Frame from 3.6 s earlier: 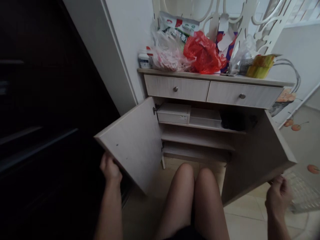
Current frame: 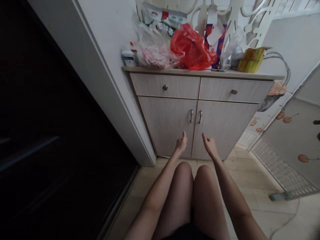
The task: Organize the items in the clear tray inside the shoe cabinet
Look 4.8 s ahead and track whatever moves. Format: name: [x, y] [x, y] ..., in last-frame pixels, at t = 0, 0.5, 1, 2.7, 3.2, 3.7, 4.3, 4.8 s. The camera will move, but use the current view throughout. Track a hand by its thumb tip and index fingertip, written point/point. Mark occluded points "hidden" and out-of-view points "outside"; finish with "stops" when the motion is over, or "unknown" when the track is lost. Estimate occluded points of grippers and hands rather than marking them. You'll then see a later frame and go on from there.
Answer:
light wood cabinet door: [169, 129] [169, 129] [169, 129] [142, 147] [123, 147] [116, 143] stops
light wood cabinet door: [223, 132] [223, 132] [223, 132] [253, 156] [262, 154] [272, 152] stops

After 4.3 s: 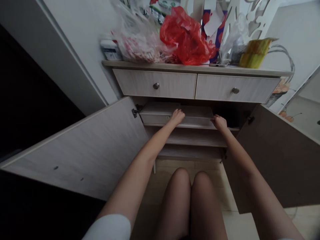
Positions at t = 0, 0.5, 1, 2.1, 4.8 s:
clear plastic tray: [198, 117] [198, 118] [195, 159] hidden hidden
left hand: [182, 118]/[183, 120] [180, 122]/[184, 123] [169, 167]/[175, 166] unknown
right hand: [211, 121]/[211, 120] [216, 124]/[215, 125] [222, 170]/[220, 172] [217, 123]/[220, 122] [224, 125]/[228, 124]

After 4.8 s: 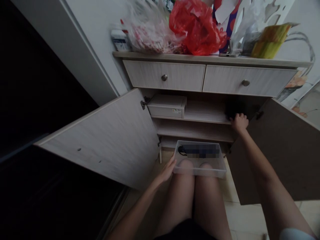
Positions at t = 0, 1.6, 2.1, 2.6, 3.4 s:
navy folded umbrella: [234, 110] [201, 157] [194, 155] [199, 156] [199, 155]
black patterned folded umbrella: [243, 107] [243, 107] [243, 107] [237, 110] [224, 117]
right hand: [230, 119]/[234, 118] [214, 158]/[211, 153] [211, 159]/[206, 156] [231, 119]/[237, 115] [235, 126]/[237, 125]

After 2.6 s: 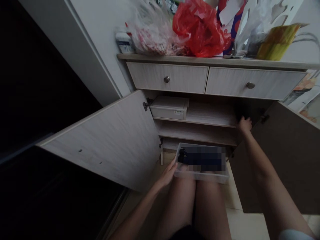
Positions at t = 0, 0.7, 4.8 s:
clear plastic tray: [201, 162] [201, 162] [222, 148]
white rectangular box sleeve: [170, 109] [170, 109] [184, 141]
black patterned folded umbrella: [242, 113] [228, 121] [225, 158]
left hand: [178, 162]/[179, 155] [178, 161]/[179, 155] [160, 139]/[163, 141]
right hand: [234, 122]/[241, 118] [239, 129]/[240, 128] [233, 147]/[229, 146]

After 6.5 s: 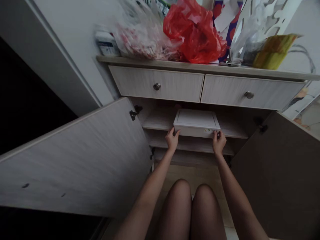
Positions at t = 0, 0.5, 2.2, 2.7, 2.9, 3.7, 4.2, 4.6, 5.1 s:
light wood cabinet door: [85, 165] [85, 165] [102, 167] [153, 150] [161, 147] [164, 136] [164, 137] [165, 136] [163, 140]
light wood cabinet door: [282, 175] [282, 175] hidden [245, 147] [234, 153] [232, 141] [232, 142] [232, 141] [234, 146]
white rectangular box sleeve: [197, 123] [196, 113] [200, 127] [200, 127] [200, 127] hidden hidden hidden hidden
left hand: [179, 130]/[177, 127] [183, 118]/[181, 118] [18, 218]/[50, 195] [156, 166]/[156, 162] [181, 147]/[180, 145] [193, 126]/[192, 127] [193, 125]/[193, 125] [193, 126]/[193, 126] [190, 136]/[187, 130]
right hand: [215, 131]/[216, 130] [212, 118]/[214, 119] unknown

